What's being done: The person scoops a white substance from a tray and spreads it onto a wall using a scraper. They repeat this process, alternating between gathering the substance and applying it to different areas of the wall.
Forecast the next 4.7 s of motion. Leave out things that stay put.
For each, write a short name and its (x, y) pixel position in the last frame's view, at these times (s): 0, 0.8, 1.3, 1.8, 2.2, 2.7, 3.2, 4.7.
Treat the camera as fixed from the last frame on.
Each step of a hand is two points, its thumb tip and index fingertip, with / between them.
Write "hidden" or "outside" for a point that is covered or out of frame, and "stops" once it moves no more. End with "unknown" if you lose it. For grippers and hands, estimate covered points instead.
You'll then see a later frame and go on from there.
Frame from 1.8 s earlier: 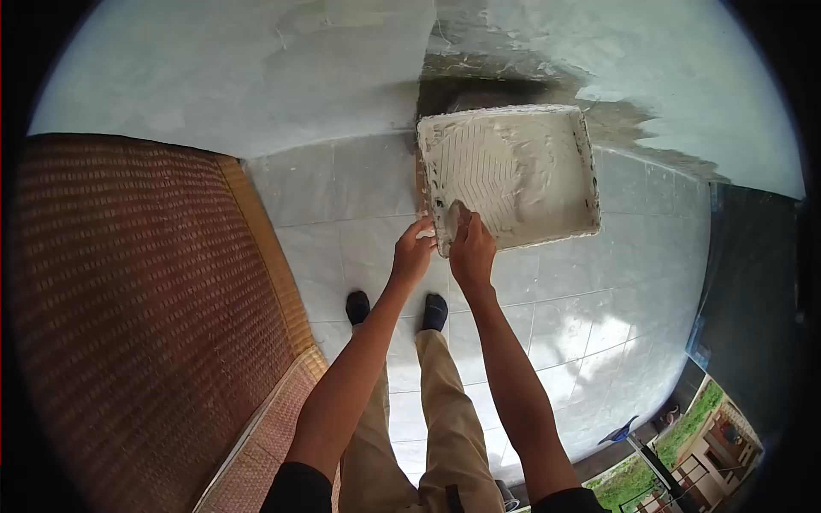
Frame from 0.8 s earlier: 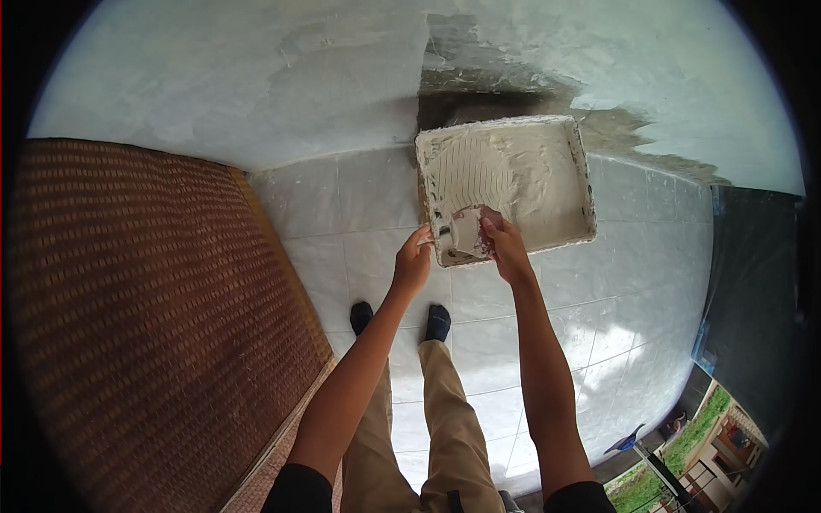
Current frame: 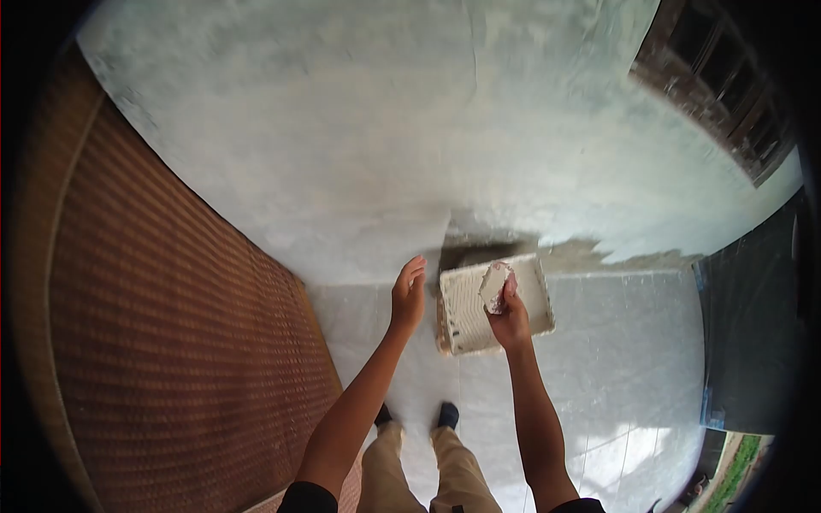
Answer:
reddish plastic putty scraper: (496, 286) outside hidden hidden hidden outside outside hidden
left hand: (421, 273)/(421, 257) (163, 21)/outside unknown
right hand: (512, 286)/(499, 271) outside unknown

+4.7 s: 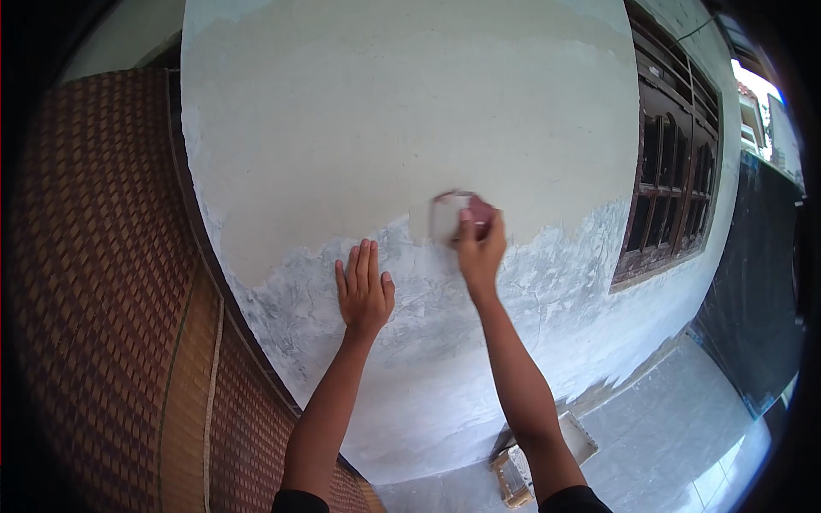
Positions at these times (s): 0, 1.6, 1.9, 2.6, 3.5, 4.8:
reddish plastic putty scraper: (460, 217) (510, 210) (460, 212) (491, 215) (496, 215) (514, 196)
right hand: (464, 212)/(473, 213) (509, 201)/(512, 201) (471, 205)/(481, 204) (491, 209)/(496, 210) (502, 208)/(506, 208) (511, 189)/(512, 189)

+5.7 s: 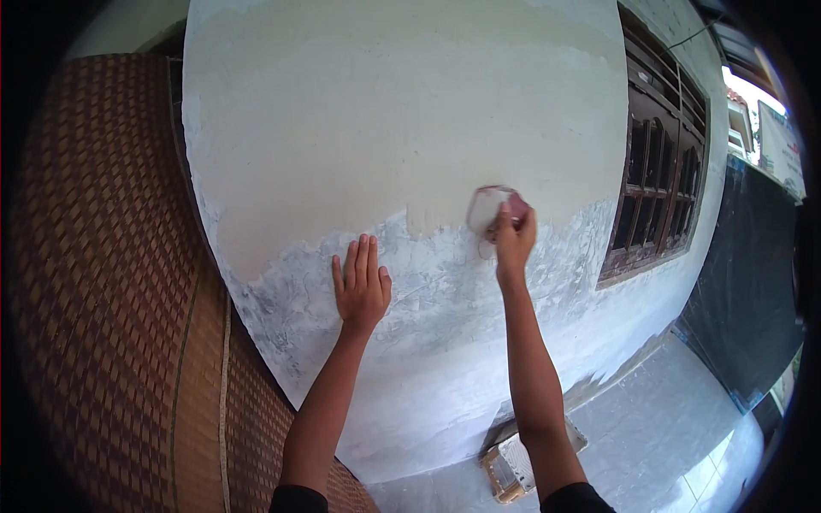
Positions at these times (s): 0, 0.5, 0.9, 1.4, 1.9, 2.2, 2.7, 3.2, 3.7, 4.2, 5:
reddish plastic putty scraper: (498, 212) (488, 215) (519, 212) (495, 221) (498, 231) (498, 225) (533, 205) (508, 202) (466, 203) (474, 198) (453, 206)
right hand: (499, 203)/(503, 206) (504, 207)/(504, 207) (521, 203)/(522, 203) (507, 214)/(509, 213) (514, 224)/(515, 222) (512, 218)/(512, 216) (534, 197)/(535, 197) (516, 193)/(517, 194) (480, 195)/(484, 197) (468, 194)/(475, 193) (472, 200)/(474, 198)

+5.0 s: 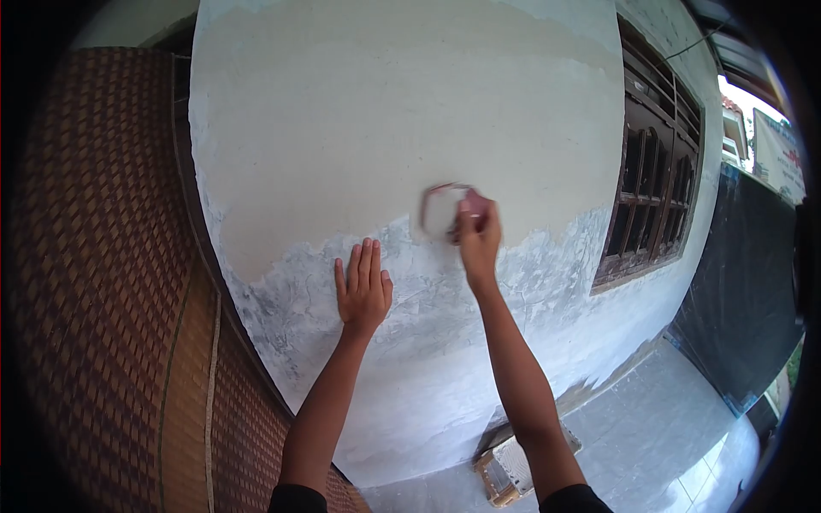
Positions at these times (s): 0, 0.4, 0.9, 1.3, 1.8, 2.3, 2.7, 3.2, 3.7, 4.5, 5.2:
reddish plastic putty scraper: (454, 212) (461, 221) (475, 222) (464, 223) (493, 213) (469, 217) (489, 223) (489, 216) (423, 223) (445, 218) (567, 257)
right hand: (473, 205)/(474, 204) (477, 212)/(481, 209) (494, 219)/(496, 216) (480, 216)/(484, 214) (500, 210)/(501, 208) (473, 210)/(476, 208) (488, 216)/(492, 214) (497, 211)/(499, 208) (436, 214)/(439, 206) (461, 214)/(465, 205) (579, 253)/(573, 251)

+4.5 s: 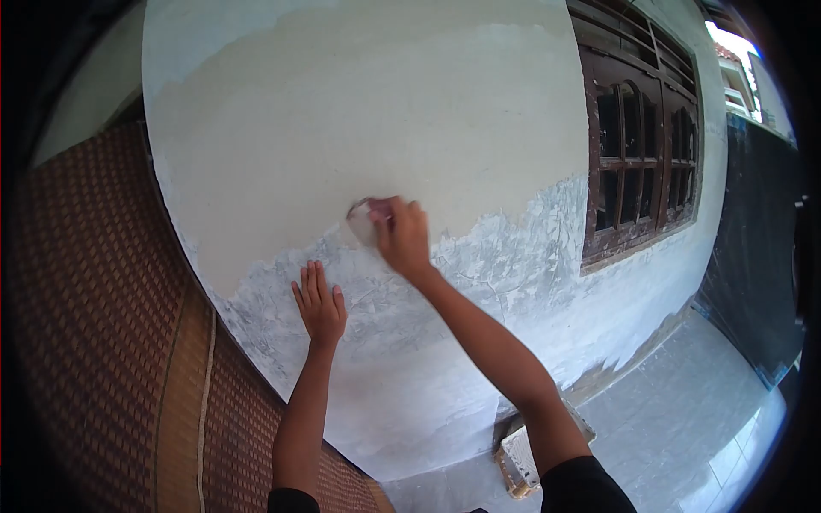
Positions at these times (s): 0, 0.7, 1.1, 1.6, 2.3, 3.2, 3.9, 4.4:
reddish plastic putty scraper: (371, 221) (532, 239) (543, 336) (565, 418) (559, 449) (548, 463) (552, 458) (554, 450)
left hand: (334, 288)/(317, 264) (375, 315)/(356, 292) (417, 364)/(410, 351) (475, 448)/(475, 442) (516, 486)/(511, 481) (528, 486)/(521, 479) stops
right hand: (386, 214)/(390, 204) (544, 233)/(540, 231) (551, 330)/(549, 325) (571, 413)/(569, 410) (562, 445)/(562, 442) (552, 459)/(547, 460) (550, 458)/(547, 458) (553, 448)/(550, 448)

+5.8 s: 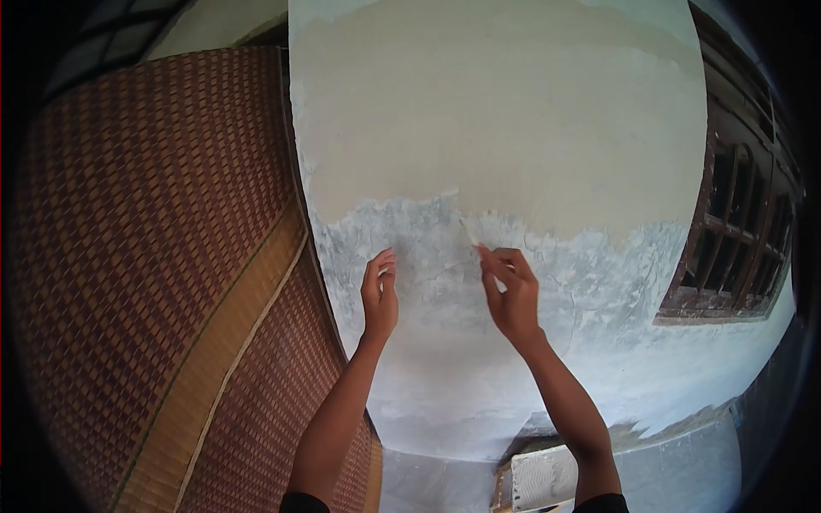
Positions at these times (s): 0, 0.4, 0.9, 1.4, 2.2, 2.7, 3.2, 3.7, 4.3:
reddish plastic putty scraper: (473, 239) (434, 212) (436, 209) (440, 214) (446, 220) (456, 200) (475, 202) (495, 202) (474, 199)
left hand: (388, 272)/(391, 252) (388, 249)/(393, 233) (391, 245)/(392, 234) (398, 247)/(396, 235) (407, 241)/(403, 225) (409, 237)/(405, 217) (414, 238)/(406, 213) stops
right hand: (485, 269)/(482, 249) (437, 234)/(427, 212) (437, 232)/(428, 209) (441, 236)/(433, 214) (450, 230)/(450, 225) (458, 196)/(469, 197) (479, 196)/(487, 199) (494, 195)/(497, 198) (479, 195)/(489, 194)

